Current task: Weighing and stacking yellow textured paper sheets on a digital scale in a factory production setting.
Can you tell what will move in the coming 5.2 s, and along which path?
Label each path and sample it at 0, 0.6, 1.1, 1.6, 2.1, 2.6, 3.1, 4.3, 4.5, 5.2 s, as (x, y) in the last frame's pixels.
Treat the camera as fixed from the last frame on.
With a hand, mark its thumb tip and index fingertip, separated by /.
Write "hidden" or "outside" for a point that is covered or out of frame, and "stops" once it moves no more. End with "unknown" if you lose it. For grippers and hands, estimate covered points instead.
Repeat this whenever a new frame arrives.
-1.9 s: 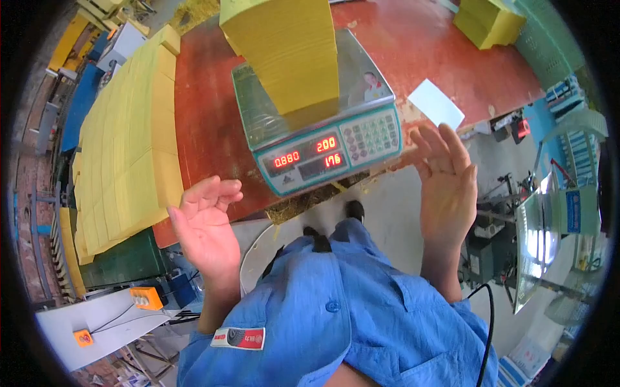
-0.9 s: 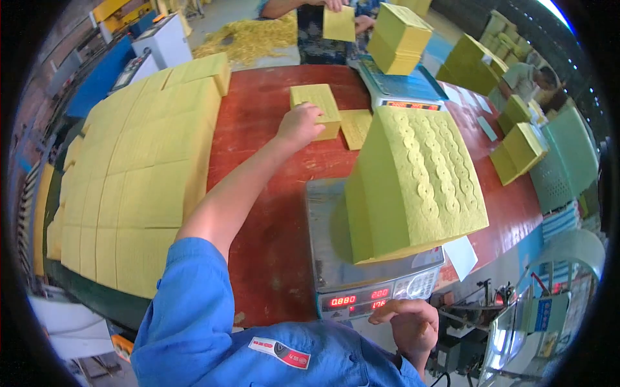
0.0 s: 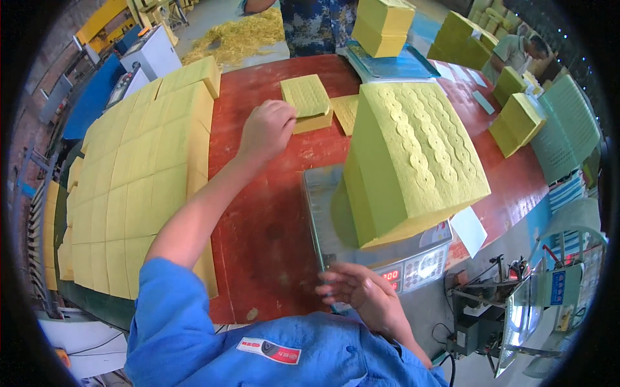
tall yellow paper stack: (412, 164) (412, 164) (412, 164) (412, 164) (412, 164) (412, 164) (412, 164) (415, 170) (414, 183) (442, 234)
thin bunch of yellow sheets: (305, 96) (346, 333) (412, 346) (417, 111) (413, 121) (450, 159) hidden hidden hidden hidden
left hand: (290, 119)/(291, 115) (339, 361)/(330, 349) (327, 352)/(329, 343) (367, 110)/(364, 122) (363, 122)/(362, 137) (392, 303)/(389, 308) outside (387, 101)/(374, 109) (382, 132)/(372, 140) (445, 190)/(419, 188)
right hand: (369, 279)/(336, 267) (353, 327)/(337, 315) (426, 327)/(419, 301) (444, 105)/(443, 80) (439, 115)/(441, 92) (504, 183)/(495, 165) (495, 292)/(491, 289) (437, 164)/(420, 143) (413, 191)/(408, 166) (420, 261)/(398, 256)

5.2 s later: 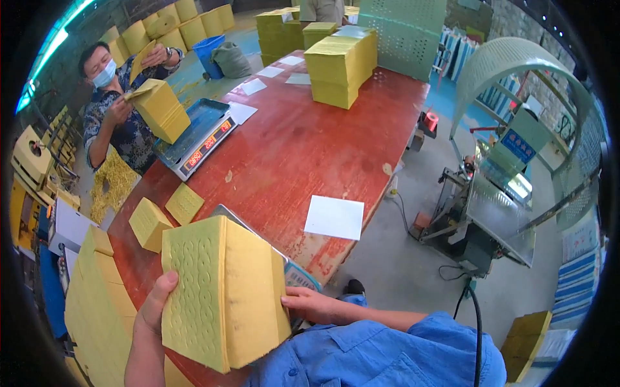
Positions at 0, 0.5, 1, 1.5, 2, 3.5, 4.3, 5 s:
tall yellow paper stack: (225, 290) (298, 175) (314, 105) (316, 100) (316, 93) (309, 96) stops
block of yellow paper sheets: outside outside outside outside outside outside outside (201, 273)
left hand: (170, 274)/(195, 263) (269, 161)/(279, 166) (302, 83)/(306, 95) (321, 91)/(294, 103) (338, 111)/(308, 98) (169, 355)/(158, 353) outside (188, 287)/(203, 268)
right hand: (280, 295)/(266, 300) (334, 161)/(325, 174) (348, 113)/(342, 118) (349, 128)/(349, 120) (348, 110)/(356, 94) (245, 331)/(222, 324) (262, 384)/(252, 381) (199, 265)/(186, 251)

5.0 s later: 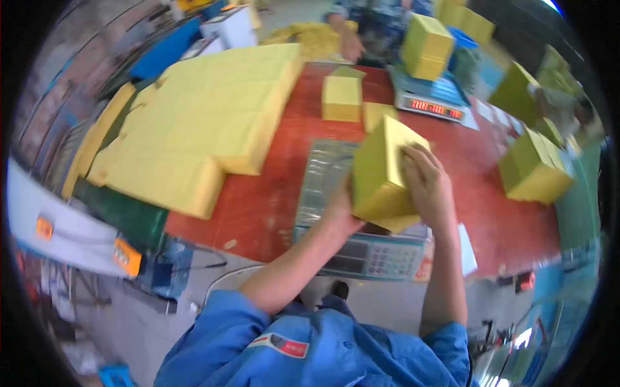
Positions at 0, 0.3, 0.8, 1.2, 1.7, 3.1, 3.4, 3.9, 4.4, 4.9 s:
block of yellow paper sheets: (387, 174) (378, 179) (391, 180) (391, 180) (391, 180) (391, 180) (391, 180) (367, 204) (374, 199) (374, 199)
block of yellow paper sheets: (242, 145) (242, 145) (257, 166) (236, 224) (228, 244) (399, 143) (401, 149) (393, 140) (392, 151) (392, 151)
left hand: (353, 168)/(374, 171) (276, 143)/(254, 124) (265, 182)/(273, 146) (206, 246)/(206, 225) (210, 254)/(227, 249) (370, 111)/(370, 122) (373, 114)/(372, 126) (347, 149)/(357, 140) (235, 197)/(271, 177) (227, 213)/(263, 205)
right hand: (407, 170)/(406, 152) (393, 183)/(391, 160) (308, 222)/(307, 187) (250, 231)/(264, 205) (239, 261)/(261, 237) (435, 148)/(411, 163) (438, 156)/(413, 167) (426, 172)/(407, 159) (473, 232)/(445, 205) (447, 281)/(421, 250)

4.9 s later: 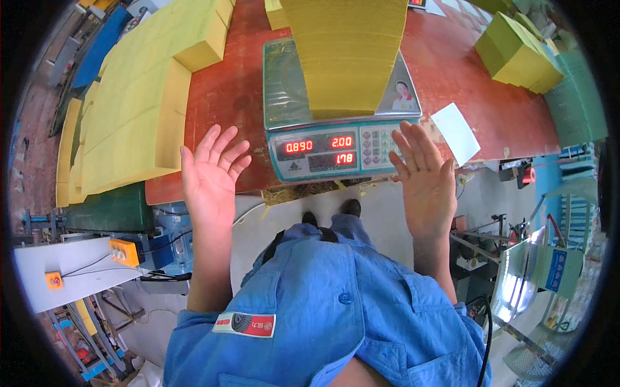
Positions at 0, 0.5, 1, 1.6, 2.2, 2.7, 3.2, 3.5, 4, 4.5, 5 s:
thin bunch of yellow sheets: hidden hidden outside outside outside (240, 126) outside outside outside outside outside
left hand: (179, 149)/(219, 127) (195, 124)/(238, 111) (224, 63)/(244, 61) (289, 13)/(287, 8) (269, 2)/outside (228, 178)/(217, 143) outside outside outside outside (143, 124)/(178, 139)
right hand: (458, 158)/(416, 126) (449, 179)/(418, 145) (405, 166)/(358, 159) (360, 159)/(335, 150) (323, 144)/(304, 144) (272, 144)/(265, 140) outside outside outside outside (475, 127)/(451, 102)

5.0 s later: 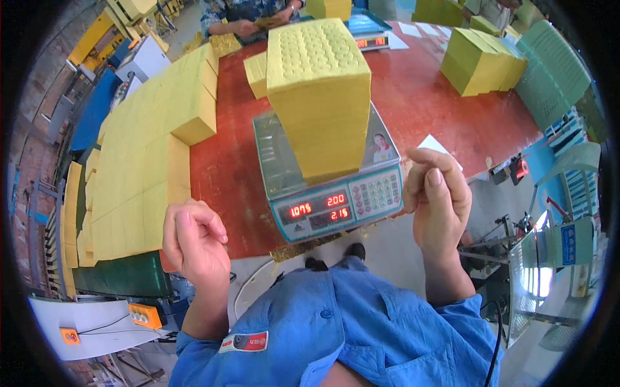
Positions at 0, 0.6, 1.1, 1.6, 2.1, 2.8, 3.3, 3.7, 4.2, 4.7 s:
block of yellow paper sheets: (328, 155) (328, 155) (328, 155) (346, 161) (421, 161) (444, 89) (454, 84) (444, 78) stops
block of yellow paper sheets: (320, 95) (320, 95) (320, 95) (332, 99) (409, 105) (445, 55) (460, 55) (447, 51) stops
block of yellow paper sheets: (194, 118) (194, 118) (194, 118) (194, 118) (194, 118) (194, 118) (194, 118) (194, 118) (194, 118) (210, 114)
left hand: (176, 212)/(205, 221) (199, 247)/(224, 244) (223, 53)/(255, 73) (309, 61)/(327, 82) (406, 62)/(408, 85) (439, 43)/(436, 53) (455, 37)/(454, 54) (437, 55)/(410, 43) (185, 116)/(180, 113) (211, 102)/(192, 96)
right hand: (434, 170)/(411, 156) (444, 207)/(424, 189) (390, 109)/(380, 95) (383, 159)/(379, 145) (436, 153)/(421, 156) (466, 95)/(467, 92) (462, 102)/(462, 94) (437, 105)/(426, 97) (205, 143)/(195, 129) (204, 94)/(203, 88)

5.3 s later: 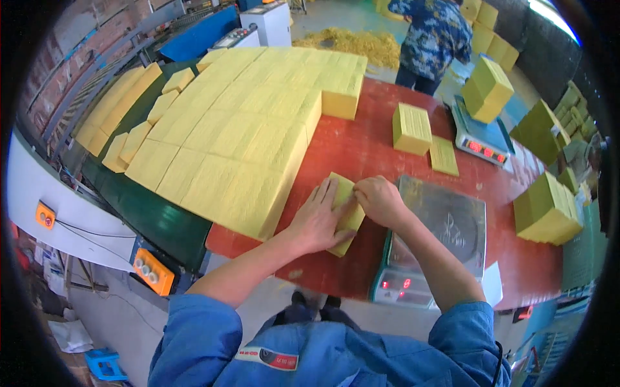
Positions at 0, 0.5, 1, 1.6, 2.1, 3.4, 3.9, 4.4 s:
block of yellow paper sheets: (342, 213) (328, 290) (362, 279) (469, 219) (464, 204) stops
block of yellow paper sheets: (341, 95) (341, 95) (341, 95) (341, 95) (341, 95) (372, 116) (390, 121) (378, 146)
left hand: (351, 232)/(351, 192) (326, 301)/(338, 269) (304, 267)/(322, 252) (424, 228)/(432, 230) (365, 100)/(357, 83) (370, 93)/(366, 83) (382, 99)/(378, 93) (377, 117)/(378, 103)
right hand: (359, 193)/(360, 195) (347, 310)/(340, 304) (382, 322)/(393, 296) (473, 230)/(477, 207) (442, 181)/(438, 150) (379, 91)/(385, 87) (392, 96)/(394, 87) (379, 119)/(380, 108)

